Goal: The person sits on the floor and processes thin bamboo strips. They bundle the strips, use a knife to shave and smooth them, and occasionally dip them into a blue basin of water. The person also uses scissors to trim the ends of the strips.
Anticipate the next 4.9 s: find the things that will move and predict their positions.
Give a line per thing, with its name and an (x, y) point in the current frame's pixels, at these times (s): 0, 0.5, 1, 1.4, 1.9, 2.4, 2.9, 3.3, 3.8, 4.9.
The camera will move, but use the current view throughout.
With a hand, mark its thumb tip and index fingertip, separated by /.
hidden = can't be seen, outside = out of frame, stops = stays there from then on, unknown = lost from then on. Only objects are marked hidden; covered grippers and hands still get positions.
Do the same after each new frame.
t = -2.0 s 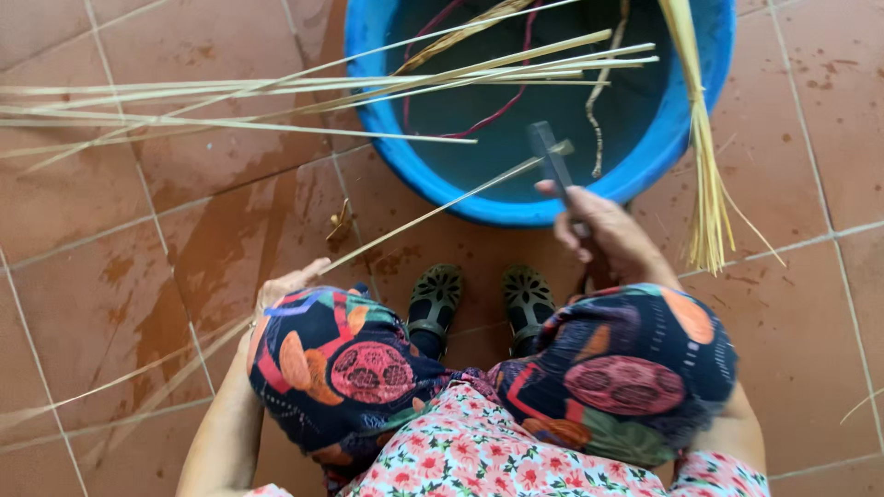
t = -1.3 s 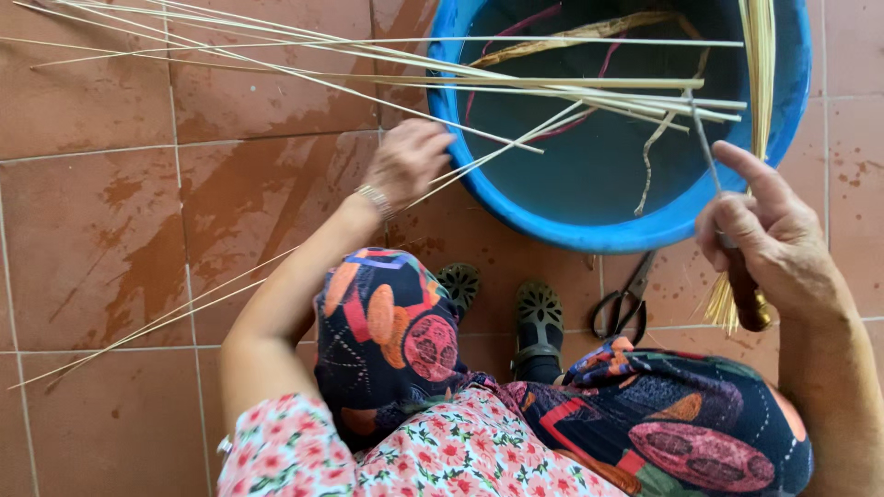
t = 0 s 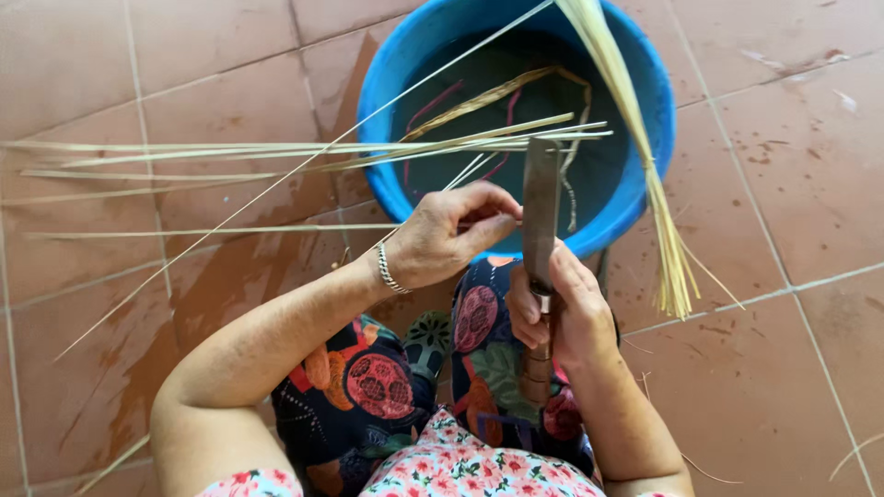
flat-bladed knife with wooden handle: (539, 269) (531, 282) (536, 285) (537, 285) (532, 280) (568, 274) (537, 275) (585, 275) (537, 276) (533, 284)
thin bamboo strip: (283, 229) (275, 221) (274, 230) (278, 235) (275, 229) (313, 224) (332, 243) (381, 246) (400, 257) (490, 259)
left hand: (504, 226)/(509, 218) (494, 237)/(493, 234) (500, 241)/(496, 238) (503, 244)/(497, 243) (508, 248)/(501, 248) (477, 241)/(467, 242) (503, 247)/(492, 254) (463, 253)/(455, 251) (490, 256)/(483, 255) (474, 260)/(467, 258)
right hand: (568, 250)/(524, 217) (561, 263)/(510, 226) (570, 269)/(514, 231) (567, 275)/(513, 235) (564, 270)/(514, 241) (607, 263)/(530, 228) (579, 262)/(522, 248) (623, 258)/(548, 232) (578, 260)/(523, 239) (569, 271)/(503, 240)

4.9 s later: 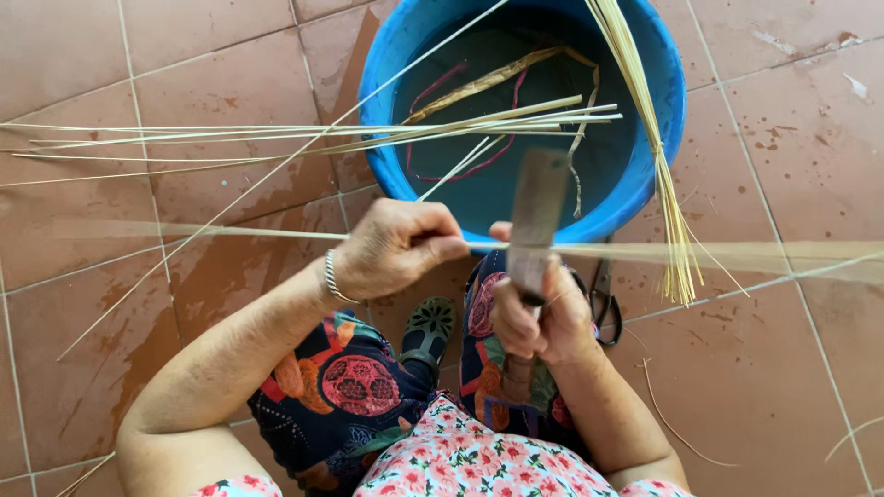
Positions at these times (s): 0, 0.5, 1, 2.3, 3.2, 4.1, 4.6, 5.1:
flat-bladed knife with wooden handle: (526, 273) (580, 254) (660, 249) (557, 250) (525, 253) (535, 249) (500, 218) (558, 171)
thin bamboo strip: (483, 246) (439, 210) (383, 204) (466, 219) (478, 215) (472, 214) (552, 140) (488, 140)
left hand: (466, 249)/(458, 246) (449, 215)/(443, 217) (419, 197)/(409, 199) (450, 223)/(444, 229) (472, 217)/(455, 226) (460, 218)/(441, 221) (555, 151)/(540, 127) (323, 59)/(350, 72)
right hand: (563, 260)/(494, 228) (613, 238)/(551, 202) (712, 237)/(671, 175) (595, 221)/(522, 196) (555, 219)/(501, 207) (560, 216)/(498, 200) (503, 177)/(490, 200) (570, 125)/(526, 127)

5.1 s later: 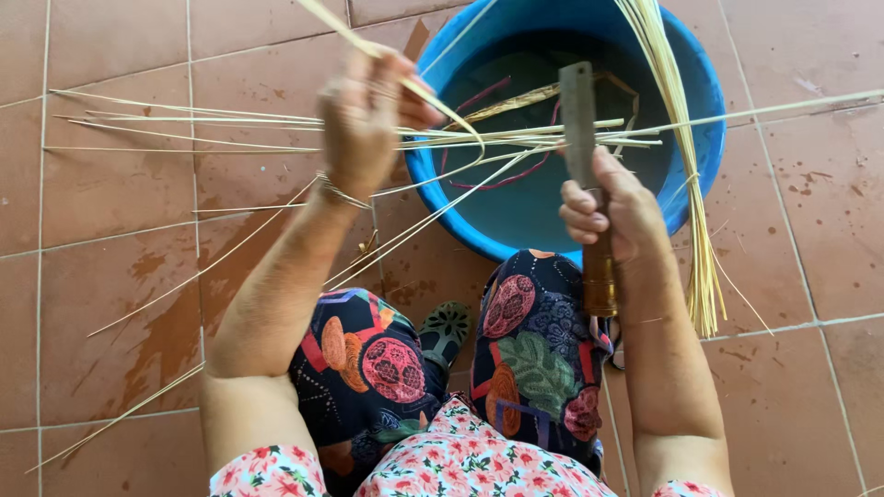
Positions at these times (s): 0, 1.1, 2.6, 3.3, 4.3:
flat-bladed knife with wooden handle: (587, 191) (560, 210) (545, 195) (616, 240) (634, 249)
thin bamboo strip: (532, 152) (642, 138) (620, 130) (580, 191) (607, 200)
left hand: (392, 57)/(411, 73) (669, 53)/outside (685, 34)/(648, 28) (515, 201)/(519, 195) (488, 198)/(480, 198)
right hand: (604, 149)/(562, 147) (561, 160)/(540, 167) (544, 156)/(532, 172) (652, 212)/(591, 184) (669, 225)/(611, 193)

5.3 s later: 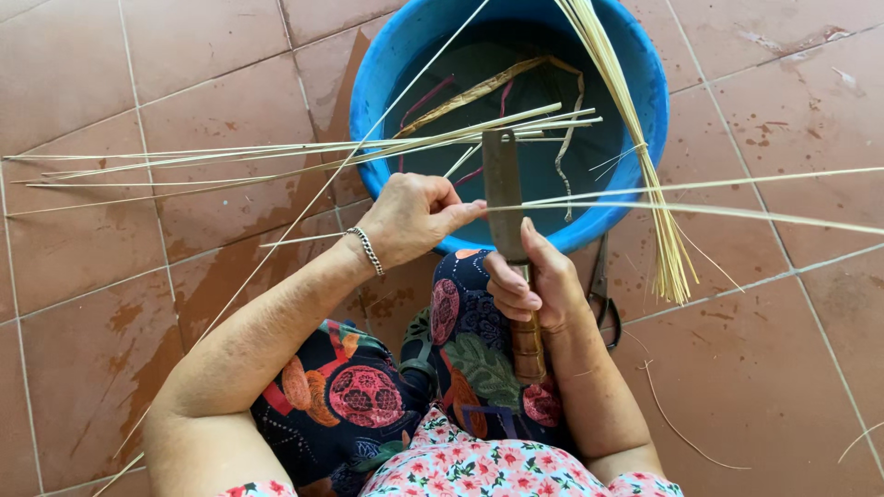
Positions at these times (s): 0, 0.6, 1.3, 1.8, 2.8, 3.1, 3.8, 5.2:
flat-bladed knife with wooden handle: (512, 255) (499, 254) (487, 260) (448, 265) (446, 274) (500, 239) (617, 252) (647, 273)
thin bamboo strip: (608, 203) (624, 187) (639, 194) (600, 187) (372, 90) (271, 207) (268, 236) (268, 236)
thin bamboo strip: hidden hidden hidden hidden hidden hidden (325, 147) (314, 168)
left hand: (477, 209)/(452, 214) (479, 211)/(464, 223) (463, 212)/(440, 222) (527, 201)/(509, 199) (293, 141)/(295, 136) (188, 310)/(185, 313) (236, 307)/(234, 297) (334, 171)/(321, 164)
right hand: (536, 215)/(486, 206) (520, 216)/(483, 228) (505, 220)/(467, 243) (452, 220)/(423, 238) (447, 244)/(405, 241) (523, 204)/(467, 203) (655, 215)/(597, 191) (686, 238)/(636, 214)

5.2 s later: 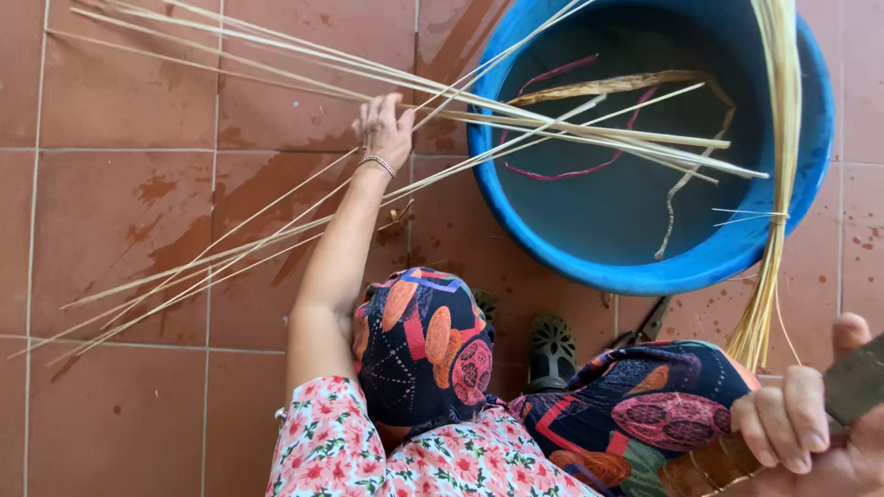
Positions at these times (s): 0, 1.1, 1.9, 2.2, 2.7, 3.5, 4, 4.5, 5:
flat-bladed knife with wooden handle: (829, 400) outside (706, 362) (703, 361) (699, 369) (697, 370) (692, 366) (679, 352) (694, 349)
thin bamboo strip: (394, 99) (418, 160) (378, 210) (384, 227) (390, 241) (393, 243) (392, 240) (388, 231) (425, 247)
left hand: (416, 113)/(404, 98) (378, 159)/(381, 152) (640, 276)/(636, 268) (652, 296)/(653, 284) (658, 303)/(645, 294) (657, 307)/(642, 299) (660, 311)/(636, 308) (656, 310)/(642, 301) (639, 296)/(607, 292)
right hand: outside/(843, 337) outside (763, 345)/(693, 280) (755, 349)/(685, 286) (750, 354)/(678, 300) (745, 358)/(678, 303) (737, 356)/(676, 311) (725, 345)/(672, 304) (757, 349)/(664, 285)

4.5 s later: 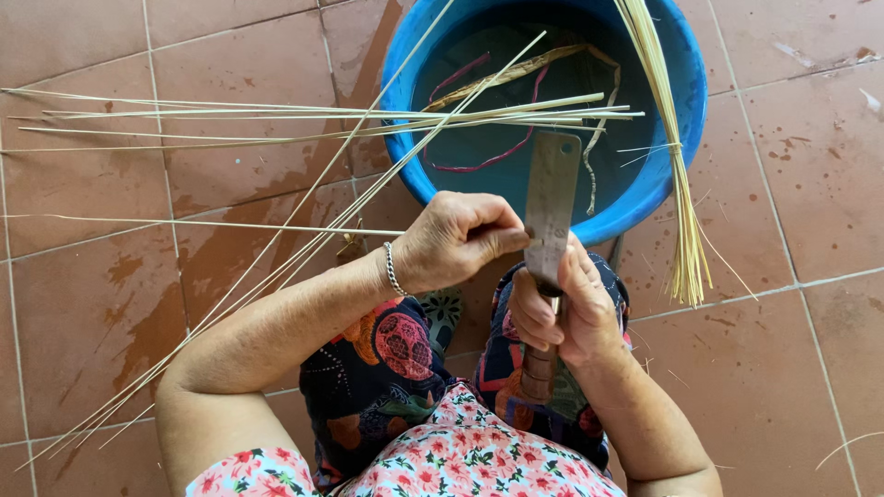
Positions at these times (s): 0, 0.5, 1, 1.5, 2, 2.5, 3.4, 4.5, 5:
flat-bladed knife with wooden handle: (546, 269) (555, 263) (595, 252) (536, 262) (579, 253) (577, 240) (586, 198) (575, 194) (564, 210)
thin bamboo strip: (265, 226) (307, 235) (383, 213) (443, 223) (474, 200) (497, 191) (485, 177) (521, 163) (599, 111)
left hand: (525, 240)/(518, 237) (506, 232)/(491, 239) (474, 217)/(444, 227) (506, 221)/(461, 240) (449, 203)/(432, 210) (493, 204)/(485, 171) (445, 87)/(447, 92) outside (621, 132)/(601, 80)
right hand: (578, 251)/(530, 229) (596, 245)/(522, 216) (629, 230)/(566, 205) (563, 237)/(507, 210) (616, 225)/(560, 186) (602, 211)/(549, 180) (603, 154)/(557, 142) (585, 145)/(553, 154) (555, 149)/(539, 173)

